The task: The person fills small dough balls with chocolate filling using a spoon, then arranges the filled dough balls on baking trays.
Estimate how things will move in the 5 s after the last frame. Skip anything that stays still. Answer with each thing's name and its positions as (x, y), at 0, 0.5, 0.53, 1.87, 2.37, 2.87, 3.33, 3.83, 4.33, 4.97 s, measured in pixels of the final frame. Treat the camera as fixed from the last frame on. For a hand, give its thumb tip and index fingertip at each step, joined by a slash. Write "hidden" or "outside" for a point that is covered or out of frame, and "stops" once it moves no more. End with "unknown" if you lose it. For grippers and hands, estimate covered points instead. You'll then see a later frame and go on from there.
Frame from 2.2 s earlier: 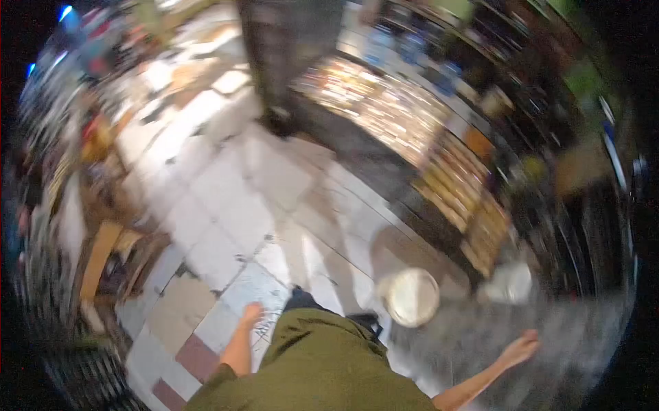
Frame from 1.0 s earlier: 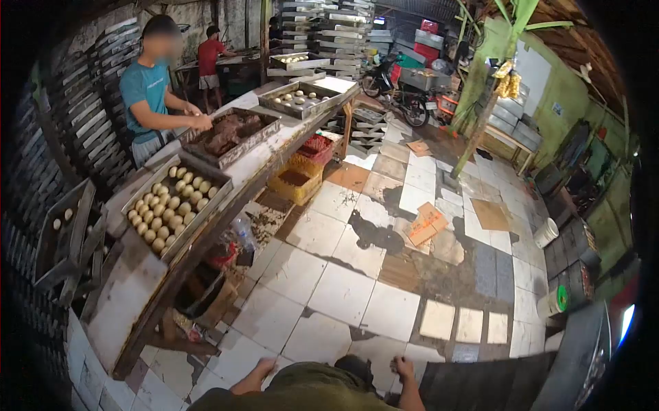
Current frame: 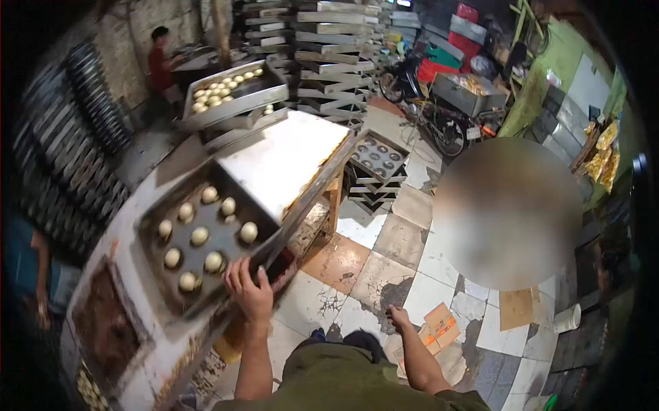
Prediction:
metal baking tray with nine dark rings: (377, 156) (377, 156) (377, 156) (304, 103) (166, 224) stops
metal baking tray with nine filled buns: (206, 236) (189, 236) (195, 231) (224, 220) stops
metal spoon: hidden hidden hidden (159, 330) (159, 330) (159, 330) (159, 330) (159, 330) (155, 375) (118, 363)
pale dough ball: hidden hidden hidden hidden hidden hidden hidden (249, 354) (192, 380) (129, 389)
left hand: (259, 270)/(248, 262) (261, 265)/(245, 265) (263, 256)/(252, 259) (228, 232)/(217, 220) (181, 284)/(150, 284) (170, 274)/(150, 281) (187, 287)/(176, 286) (248, 350)/(235, 350) (195, 378)/(188, 378) (127, 396)/(128, 384)
right hand: (391, 305)/(389, 310) (398, 187)/(400, 194) (395, 183)/(397, 191) (398, 167)/(395, 163) (212, 163)/(206, 165) (200, 117)/(206, 117) (224, 96)/(227, 96) (217, 334)/(212, 333) (156, 365)/(154, 364) (112, 359)/(113, 357)

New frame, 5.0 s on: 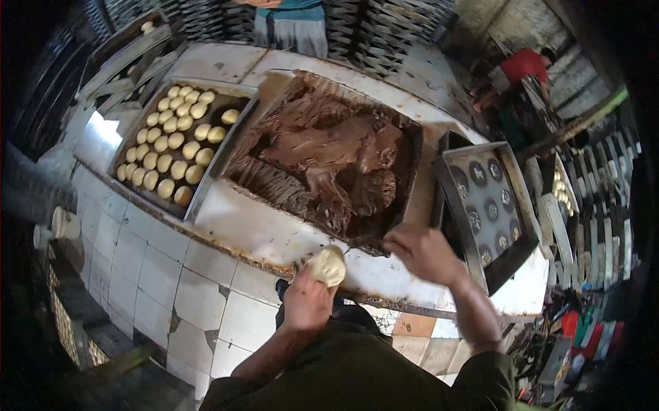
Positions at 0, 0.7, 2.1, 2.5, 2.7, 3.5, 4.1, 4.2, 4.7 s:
metal spoon: (368, 245) hidden (407, 259) (407, 259) (407, 259) (407, 259) (399, 252) (398, 249) (347, 211)
pale dough ball: (326, 267) (421, 328) (515, 290) (523, 288) (485, 256) (488, 261) stops
pale dough ball: hidden hidden hidden hidden hidden (552, 252) (431, 375) (410, 358) (368, 305)
left hand: (312, 268)/(329, 257) (417, 322)/(407, 302) (511, 305)/(508, 296) (497, 304)/(491, 293) (507, 301)/(510, 291) (520, 312)/(515, 299) (441, 381)/(432, 365) (423, 361)/(413, 348) (373, 310)/(371, 294)
right hand: (387, 248)/(387, 245) (422, 316)/(419, 313) (515, 283)/(513, 286) (520, 293)/(521, 284) (483, 271)/(481, 259) (560, 262)/(558, 261) (400, 265)/(409, 255) (396, 265)/(401, 257) (366, 229)/(367, 230)

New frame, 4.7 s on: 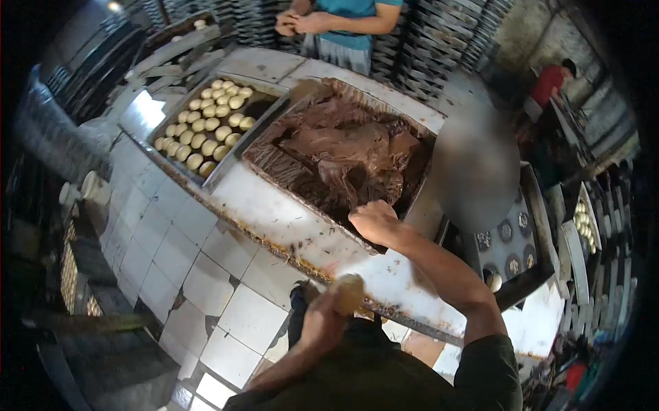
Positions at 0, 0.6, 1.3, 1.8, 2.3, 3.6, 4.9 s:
metal spoon: (349, 202) (387, 244) (398, 261) (398, 261) (398, 261) (398, 261) (380, 200)
pale dough ball: (348, 293) (357, 253) (440, 356) (518, 349) (530, 331) (515, 268) (515, 268)
pale dough ball: hidden hidden hidden hidden hidden (586, 239) (382, 309)
left hand: (350, 297)/(353, 282) (348, 265)/(347, 234) (438, 362)/(445, 341) (534, 355)/(538, 343) (510, 349)/(511, 338) (541, 335)/(532, 330) (384, 320)/(380, 297)
right hand: (364, 221)/(365, 223) (394, 267)/(394, 259) (451, 376)/(452, 365) (522, 353)/(520, 354) (529, 332)/(530, 328) (584, 237)/(587, 233) (396, 225)/(396, 218)

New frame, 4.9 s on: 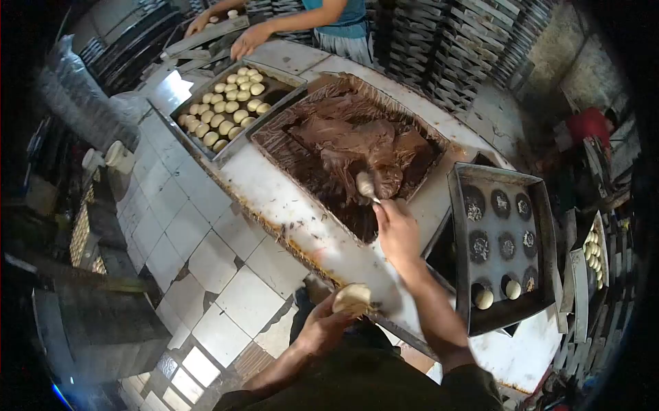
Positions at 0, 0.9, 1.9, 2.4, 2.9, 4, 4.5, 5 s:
metal spoon: (368, 189) (345, 233) (381, 257) stops
pale dough ball: (352, 299) (330, 227) (445, 375) (511, 357) (513, 361) (531, 282) stops
pale dough ball: hidden hidden hidden hidden hidden (602, 264) (371, 410) (330, 353)
left hand: (351, 310)/(355, 287) (308, 219)/(328, 216) (449, 380)/(455, 369) (518, 368)/(529, 353) (485, 379)/(489, 368) (504, 397)/(500, 377) outside/(374, 406) (336, 355)/(323, 340)
right hand: (379, 215)/(381, 209) (360, 253)/(360, 242) (459, 388)/(466, 381) (521, 358)/(522, 353) (514, 355)/(517, 354) (599, 268)/(601, 267) outside (341, 377)/(347, 372)

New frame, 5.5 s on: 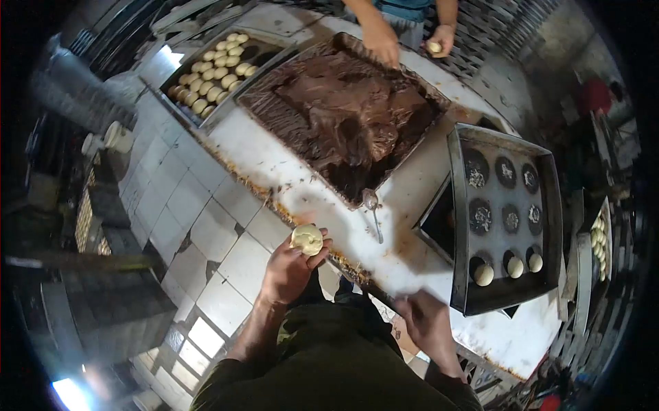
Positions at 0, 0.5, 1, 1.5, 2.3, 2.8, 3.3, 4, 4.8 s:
metal spoon: (374, 213) (329, 146) (303, 172) (371, 202) (371, 217) (371, 217) (371, 217) (371, 217) (371, 206)
pale dough ball: (306, 239) (329, 214) (288, 179) (311, 255) (459, 352) (504, 337) (503, 348) (482, 217) (482, 217)
left hand: (304, 246)/(314, 229) (316, 229)/(327, 196) (260, 168)/(284, 168) (314, 269)/(298, 224) (466, 363)/(467, 352) (509, 346)/(521, 335) (467, 362)/(474, 353) (464, 360)/(466, 349) (419, 379)/(428, 366)
right hand: (394, 305)/(400, 288) (333, 155)/(335, 152) (308, 176)/(306, 171) (362, 236)/(365, 223) (456, 375)/(465, 368) (512, 340)/(513, 336) (510, 342)/(512, 341) (556, 232)/(560, 217) (435, 399)/(434, 394)

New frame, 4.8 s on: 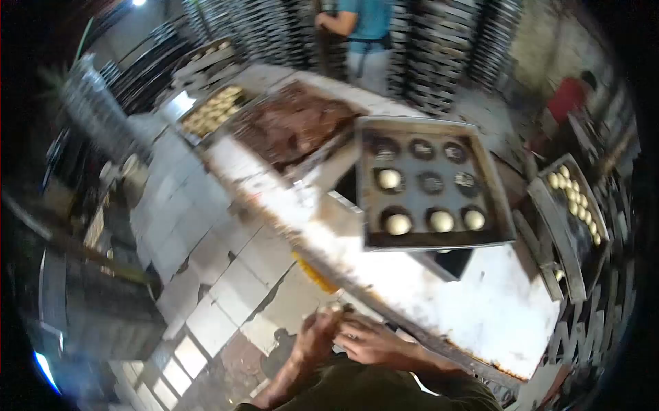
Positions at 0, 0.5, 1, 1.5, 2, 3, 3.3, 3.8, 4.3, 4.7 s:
metal spoon: (299, 184) (297, 178) (278, 141) (251, 158) (301, 189) stops
pale dough ball: (332, 312) (256, 265) (251, 197) (246, 154) (258, 201) (462, 307) (455, 322) (479, 325) (429, 180) (434, 181)
left hand: (323, 311)/(339, 306) (244, 270)/(250, 252) (237, 188)/(248, 185) (228, 147)/(239, 144) (244, 185)/(259, 178) (468, 315)/(474, 304) (460, 324)/(475, 309) (359, 295)/(369, 291) (367, 292)/(378, 290) (425, 313)/(427, 311)
right hand: (350, 350)/(345, 338) (295, 189)/(305, 183) (275, 149)/(277, 149) (255, 165)/(255, 160) (271, 183)/(271, 190) (455, 344)/(460, 335) (468, 323)/(469, 319) (468, 320)/(473, 318) (427, 179)/(439, 165) (553, 176)/(557, 180)

